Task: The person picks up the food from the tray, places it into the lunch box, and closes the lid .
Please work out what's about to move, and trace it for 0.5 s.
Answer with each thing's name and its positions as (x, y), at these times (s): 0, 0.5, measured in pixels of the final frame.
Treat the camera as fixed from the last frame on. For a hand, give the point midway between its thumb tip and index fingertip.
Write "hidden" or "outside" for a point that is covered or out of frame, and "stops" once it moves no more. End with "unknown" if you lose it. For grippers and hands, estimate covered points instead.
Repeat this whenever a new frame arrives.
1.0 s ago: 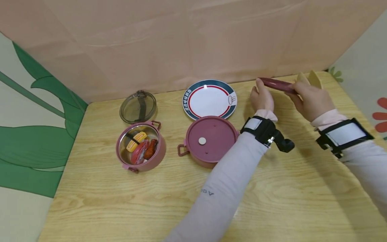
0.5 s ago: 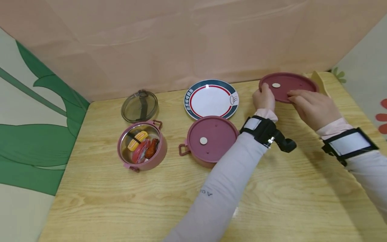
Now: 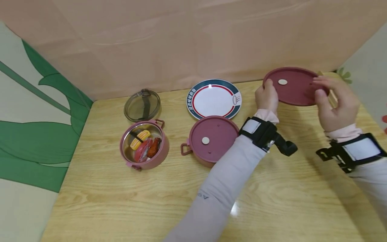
right hand: (325, 84) (336, 67)

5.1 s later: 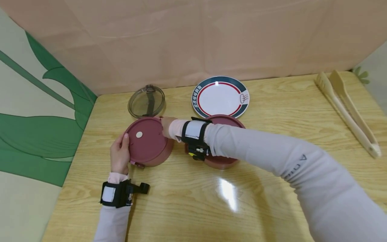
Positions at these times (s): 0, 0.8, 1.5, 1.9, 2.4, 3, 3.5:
left hand: (136, 132) (134, 146) (139, 137) (138, 133) (138, 136) (140, 137) unknown
right hand: (172, 129) (174, 127) (178, 138) (181, 134) stops

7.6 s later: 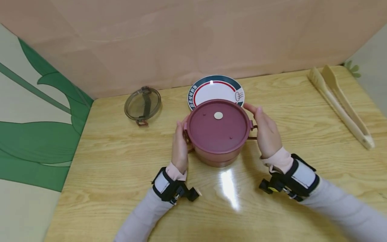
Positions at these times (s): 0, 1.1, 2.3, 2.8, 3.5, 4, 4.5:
left hand: (194, 116) (199, 122) (199, 122) (199, 121) (198, 123) (195, 125) (196, 131)
right hand: (261, 105) (254, 120) stops

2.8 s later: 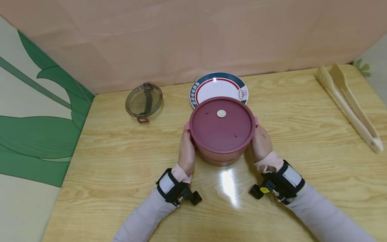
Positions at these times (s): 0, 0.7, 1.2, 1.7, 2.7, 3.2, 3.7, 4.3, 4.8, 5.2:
left hand: (201, 120) (200, 122) (197, 123) (198, 130) (202, 124) (201, 121) (201, 122) (195, 122) (190, 130) (193, 126)

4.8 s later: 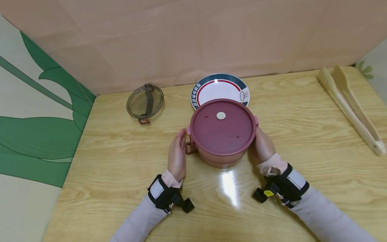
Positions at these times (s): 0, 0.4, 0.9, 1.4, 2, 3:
left hand: (191, 131) (194, 127) (196, 128) (201, 125) (199, 124) unknown

